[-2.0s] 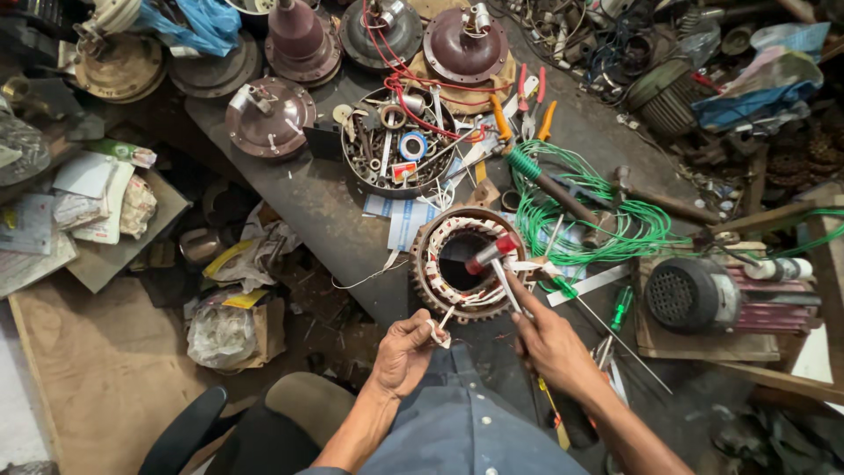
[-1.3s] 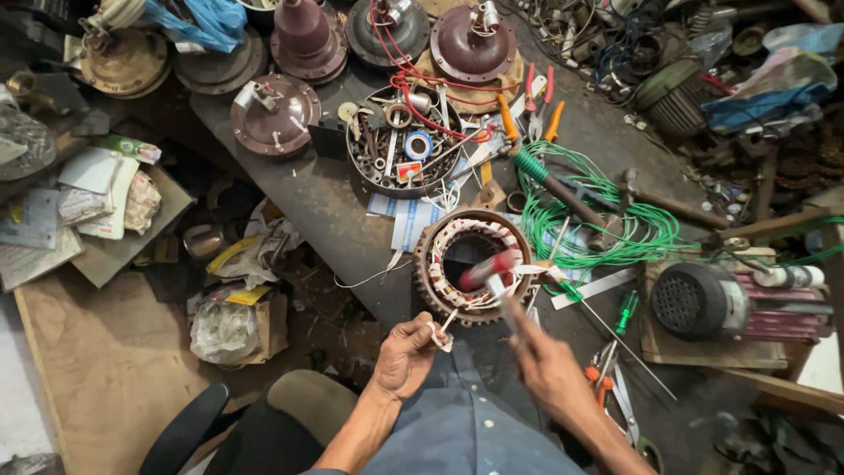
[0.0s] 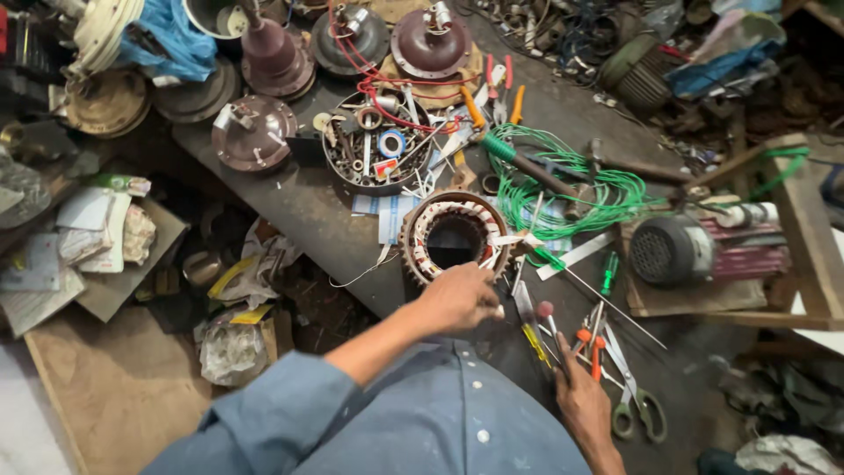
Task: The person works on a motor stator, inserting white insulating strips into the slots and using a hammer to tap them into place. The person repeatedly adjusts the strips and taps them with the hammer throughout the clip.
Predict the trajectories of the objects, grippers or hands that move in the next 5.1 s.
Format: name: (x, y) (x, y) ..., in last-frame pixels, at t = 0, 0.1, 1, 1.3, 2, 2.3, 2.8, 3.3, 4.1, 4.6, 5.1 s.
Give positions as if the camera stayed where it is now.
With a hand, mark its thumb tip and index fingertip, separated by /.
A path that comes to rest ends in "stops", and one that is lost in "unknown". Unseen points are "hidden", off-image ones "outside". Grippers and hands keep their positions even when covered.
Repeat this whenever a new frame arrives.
small red-headed mallet: (559, 351) (548, 356) (547, 377) stops
white insulating tape strip: (496, 306) (496, 308) (499, 299) (488, 312) (476, 297) (477, 293) (488, 278) (472, 261) (506, 317) (513, 325) (519, 319)
left hand: (498, 316)/(492, 306) (503, 297)/(497, 286) (493, 290)/(501, 283) (462, 296)/(485, 268) (460, 291)/(482, 249) (456, 285)/(482, 244) (458, 280)/(479, 230) (458, 281)/(471, 223) (463, 296)/(483, 250) (458, 301)/(488, 266) (462, 307)/(488, 273)
right hand: (553, 365)/(562, 329) (549, 354)/(563, 322) (473, 295)/(498, 275) (483, 300)/(486, 299) (466, 304)/(480, 282) (467, 288)/(469, 279) (480, 273)/(484, 267) (476, 262)/(475, 250) (513, 335)/(508, 301) (551, 345)/(549, 331) (573, 335)/(567, 325)

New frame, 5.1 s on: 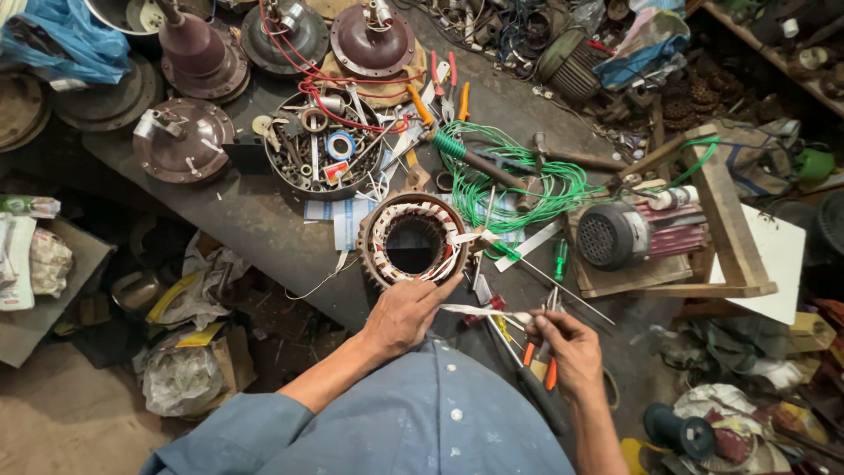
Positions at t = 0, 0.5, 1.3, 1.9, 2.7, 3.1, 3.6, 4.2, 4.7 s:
white insulating tape strip: (488, 311) (487, 301) (459, 319) (448, 294) (446, 289) (446, 286) (438, 295) (427, 276) (428, 274)
left hand: (435, 309)/(458, 274) (435, 315)/(450, 295) (440, 307)/(432, 310) (438, 323)/(437, 302) (443, 320)/(439, 308) (442, 319)/(436, 309) (424, 295)/(428, 279) (413, 271)/(418, 258) (416, 269)/(417, 256)
right hand: (540, 321)/(533, 312) (549, 285)/(551, 276) (470, 316)/(464, 303) (430, 256)/(427, 249) (430, 264)/(420, 261) (417, 263)/(417, 264) (420, 266)/(428, 265) (424, 279)/(416, 272) (422, 272)/(416, 266)

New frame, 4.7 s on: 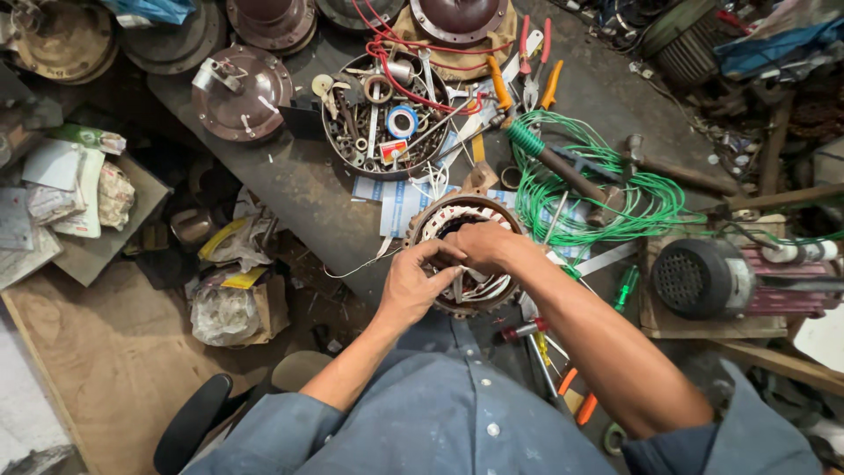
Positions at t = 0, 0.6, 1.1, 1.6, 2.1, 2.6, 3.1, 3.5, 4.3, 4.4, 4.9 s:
white insulating tape strip: (468, 273) (465, 273) (474, 267) (473, 272) (493, 271) (477, 271) (471, 275) (457, 282) (455, 267) (457, 272) (461, 282)
left hand: (458, 271)/(460, 257) (459, 270)/(460, 260) (459, 268)/(458, 251) (469, 273)/(469, 253) (481, 284)/(490, 264) (468, 284)/(479, 247) (452, 304)/(469, 252) (456, 309)/(463, 249) (462, 328)/(457, 279) (462, 326)/(452, 274) (464, 326)/(451, 271)
right hand: (462, 265)/(456, 257) (470, 254)/(455, 244) (466, 318)/(470, 300) (491, 300)/(491, 293) (477, 302)/(496, 294) (476, 288)/(492, 283) (475, 282)/(487, 277) (468, 270)/(473, 257) (469, 277)/(476, 263) (481, 297)/(486, 279) (506, 310)/(493, 310)

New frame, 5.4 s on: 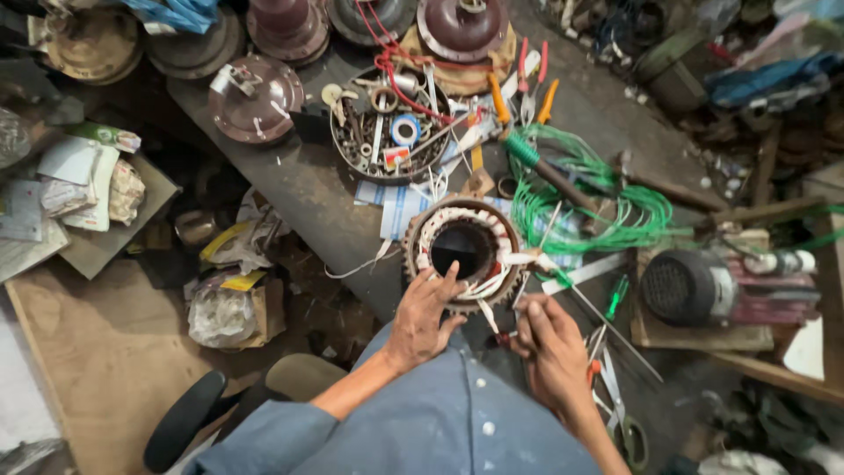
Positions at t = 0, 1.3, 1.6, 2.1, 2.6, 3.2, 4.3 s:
white insulating tape strip: (488, 315) (479, 313) (474, 318) (491, 317) (493, 318) (498, 317) (504, 297)
left hand: (463, 321)/(454, 264) (459, 318)/(451, 257) (457, 313)/(446, 256) (456, 316)/(450, 259) (467, 317)/(458, 259) (471, 305)/(486, 259) (470, 306)/(481, 250)
right hand: (526, 307)/(512, 310) (486, 324)/(480, 319) (485, 325)/(471, 320) (501, 330)/(499, 329) (492, 329)/(493, 322) (493, 320)/(484, 308) (486, 308)/(486, 281)

